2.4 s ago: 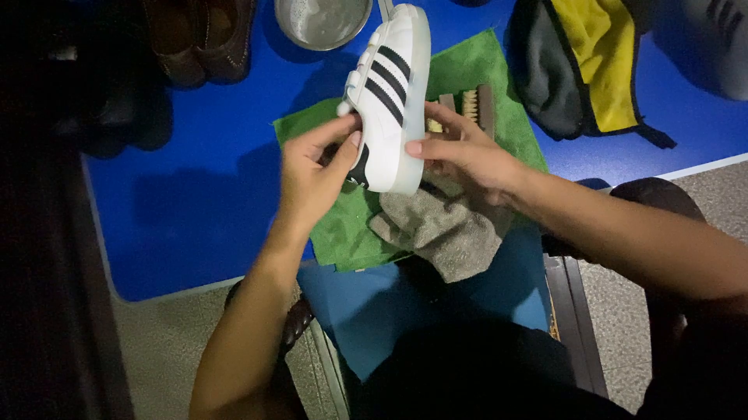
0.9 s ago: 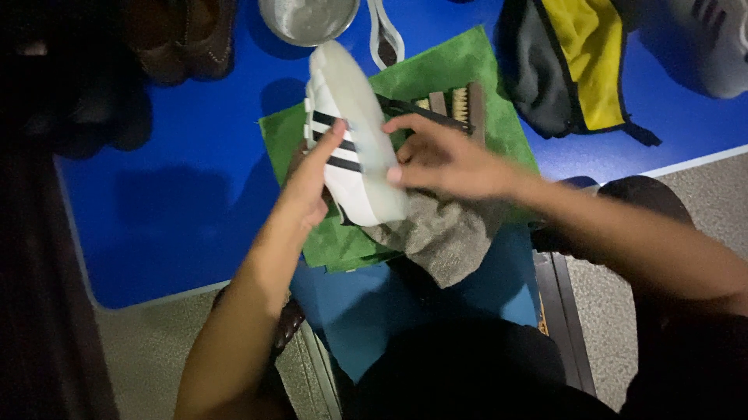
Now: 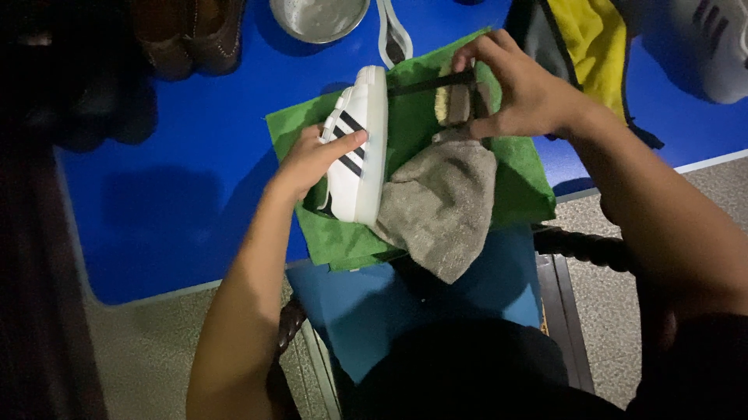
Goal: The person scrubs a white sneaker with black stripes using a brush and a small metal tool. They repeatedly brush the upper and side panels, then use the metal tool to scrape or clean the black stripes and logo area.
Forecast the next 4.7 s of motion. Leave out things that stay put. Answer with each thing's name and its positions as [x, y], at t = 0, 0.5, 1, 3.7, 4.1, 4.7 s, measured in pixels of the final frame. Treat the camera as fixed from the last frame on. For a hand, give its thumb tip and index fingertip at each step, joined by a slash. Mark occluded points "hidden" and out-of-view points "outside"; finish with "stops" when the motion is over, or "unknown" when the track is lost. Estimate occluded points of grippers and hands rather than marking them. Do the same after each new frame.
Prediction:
white sneaker with black stripes: [356, 146] [346, 131] [334, 112] [335, 148] [341, 147] [371, 174]
wooden block brush with yellow bristles and logo: [453, 103] [505, 41] [467, 24] hidden hidden [418, 107]
left hand: [362, 137]/[356, 139] [342, 118]/[322, 123] [327, 100]/[307, 98] [346, 122]/[339, 135] [349, 122]/[341, 137] [385, 151]/[356, 170]
right hand: [473, 134]/[456, 72] [518, 88]/[516, 0] [480, 29]/[481, 0] unknown

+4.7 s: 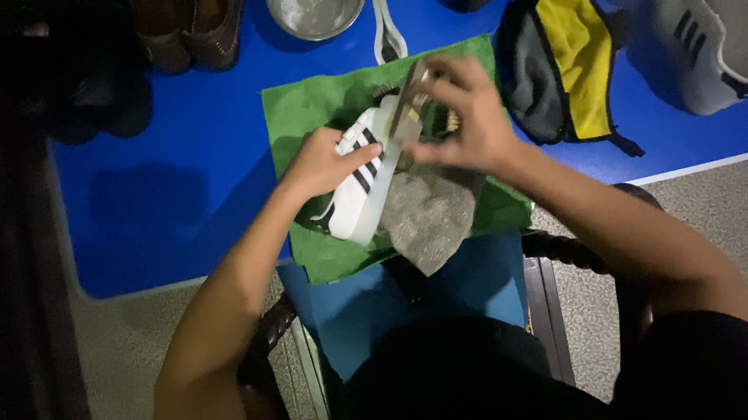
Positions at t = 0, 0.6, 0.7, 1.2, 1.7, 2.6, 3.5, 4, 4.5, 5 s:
white sneaker with black stripes: [362, 173] [365, 173] [362, 172] [366, 164] [370, 158] [363, 129] [378, 109] [374, 110] [373, 112] [378, 116]
wooden block brush with yellow bristles and logo: [408, 107] [418, 113] [400, 164] [411, 126] [407, 136] [398, 141] [397, 161] [392, 182] [411, 112] [408, 119]
left hand: [377, 151]/[348, 168] [377, 155]/[348, 171] [374, 152]/[347, 172] [371, 140]/[346, 165] [373, 132]/[354, 155] [338, 118]/[324, 135] [361, 119]/[350, 128] [356, 119]/[346, 128] [357, 117]/[346, 128] [362, 120]/[349, 135]
right hand: [404, 159]/[408, 100] [409, 166]/[416, 104] [405, 201]/[405, 146] [403, 186]/[412, 132] [403, 192]/[406, 144] [394, 183]/[398, 134] [398, 213]/[403, 164] [397, 213]/[389, 162] [407, 172]/[403, 112] [397, 179]/[400, 129]

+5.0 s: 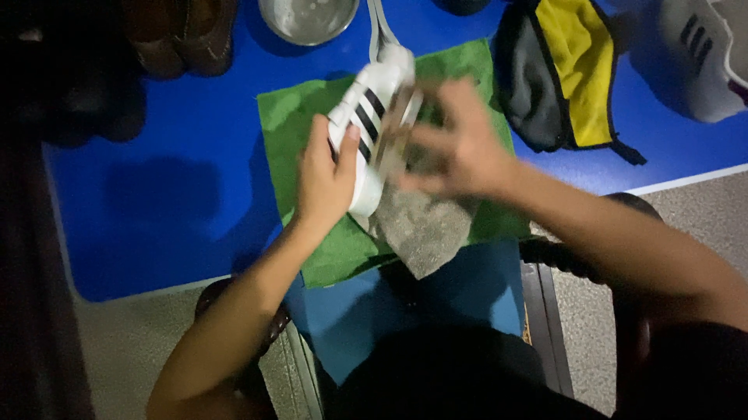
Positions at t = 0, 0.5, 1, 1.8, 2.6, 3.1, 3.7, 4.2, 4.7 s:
white sneaker with black stripes: [368, 126] [363, 132] [362, 136] [369, 132] [379, 137] [377, 134] [374, 146] [359, 127] [344, 98]
wooden block brush with yellow bristles and logo: [396, 131] [389, 155] [419, 102] [440, 71] [473, 48] [470, 58] [473, 64] [393, 143] [378, 174]
left hand: [352, 131]/[339, 145] [345, 130]/[330, 142] [346, 134]/[329, 145] [351, 143]/[333, 147] [352, 150]/[330, 157] [351, 146]/[330, 153] [348, 146]/[331, 149] [341, 127]/[329, 143] [325, 112]/[316, 126]
right hand: [385, 191]/[389, 140] [393, 188]/[384, 134] [401, 154]/[409, 86] [427, 138]/[435, 63] [460, 112]/[469, 36] [459, 121]/[466, 47] [467, 101]/[474, 39] [382, 183]/[387, 131] [369, 218]/[375, 169]

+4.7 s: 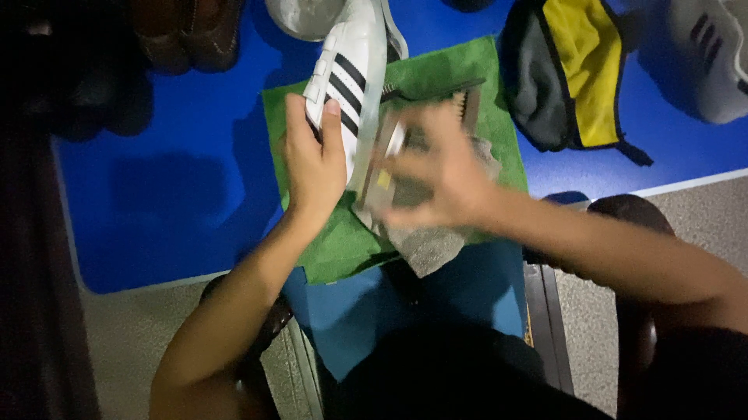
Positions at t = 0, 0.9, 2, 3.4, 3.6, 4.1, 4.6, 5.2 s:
white sneaker with black stripes: [348, 87] [342, 93] [366, 109] [349, 116] [346, 122] [344, 125] [338, 120] [343, 113]
wooden block brush with yellow bristles and logo: [381, 166] [380, 186] [418, 122] [418, 137] [423, 117] [406, 152] [412, 146] [421, 115]
left hand: [329, 101]/[319, 116] [327, 106]/[320, 122] [379, 154]/[356, 112] [367, 141]/[362, 141] [363, 137]/[359, 137] [351, 118]/[352, 128] [372, 142]/[359, 130] [374, 146]/[361, 140]
right hand: [372, 210]/[378, 160] [377, 225]/[384, 181] [412, 170]/[409, 105] [412, 198]/[418, 122] [409, 193]/[419, 126] [401, 203]/[402, 160] [411, 200]/[409, 135] [423, 195]/[416, 116]

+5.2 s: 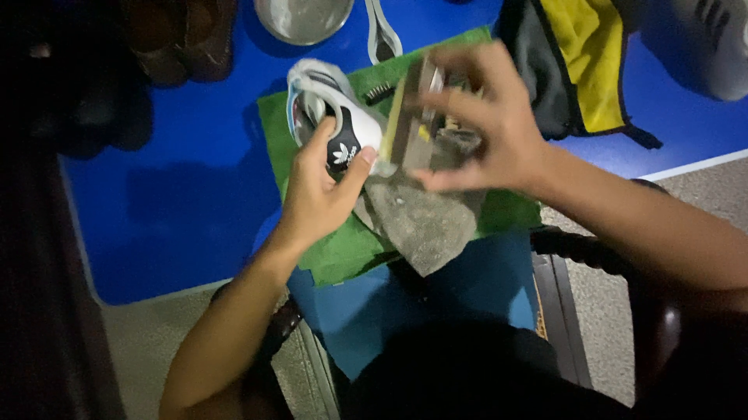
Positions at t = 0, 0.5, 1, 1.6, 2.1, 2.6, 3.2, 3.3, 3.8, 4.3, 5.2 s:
white sneaker with black stripes: [335, 120] [343, 121] [348, 121] [352, 119] [356, 121] [339, 117] [339, 129] [336, 131] [347, 158] [331, 141] [365, 141]
wooden block brush with yellow bristles and logo: [413, 119] [412, 132] [408, 149] [409, 147] [414, 154] [410, 165] [423, 153] [437, 123] [428, 154] [434, 138] [434, 125]
left hand: [368, 152]/[356, 146] [367, 165]/[360, 143] [361, 170]/[352, 155] [363, 173]/[358, 166] [368, 180]/[347, 177] [369, 159]/[361, 147] [373, 167]/[361, 136] [374, 170]/[358, 145] [362, 163]/[345, 160] [375, 164]/[348, 140] [372, 148]/[354, 118]
right hand: [419, 199]/[408, 121] [426, 201]/[406, 125] [414, 200]/[400, 127] [410, 206]/[405, 132] [416, 203]/[405, 132] [416, 215]/[406, 135] [425, 213]/[420, 142] [426, 201]/[432, 126] [418, 215]/[424, 143] [416, 197]/[425, 126] [418, 197]/[426, 123]

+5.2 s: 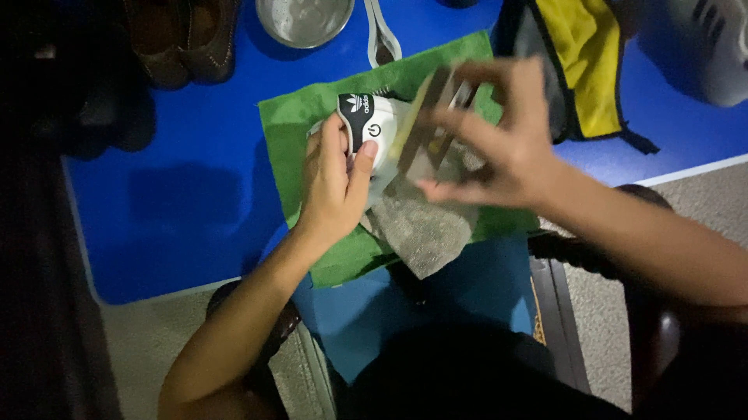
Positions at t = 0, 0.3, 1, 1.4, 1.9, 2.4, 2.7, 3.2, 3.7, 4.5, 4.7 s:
white sneaker with black stripes: [362, 140] [356, 135] [354, 126] [340, 157] [348, 154] [350, 153] [355, 151] [352, 150] [352, 168] stops
wooden block brush with yellow bristles and logo: [430, 124] [428, 113] [414, 126] [409, 170] [422, 139] [425, 116] [424, 104] [403, 135] [389, 162] [390, 179] [394, 118]
left hand: [369, 147]/[352, 118] [365, 136]/[344, 110] [356, 131]/[336, 104] [369, 156]/[351, 133] [370, 160]/[354, 139] [366, 156]/[353, 129] [367, 153]/[357, 135] [368, 141]/[349, 98] [357, 141]/[338, 103] [349, 130]/[344, 101] [348, 130]/[344, 102]
right hand: [414, 196]/[422, 121] [411, 184]/[418, 127] [401, 187]/[400, 129] [417, 223]/[401, 151] [439, 195]/[421, 111] [424, 176]/[420, 100] [414, 162]/[423, 85] [395, 187]/[399, 129] [388, 214]/[381, 156] [391, 216]/[378, 157] [389, 187]/[383, 127]

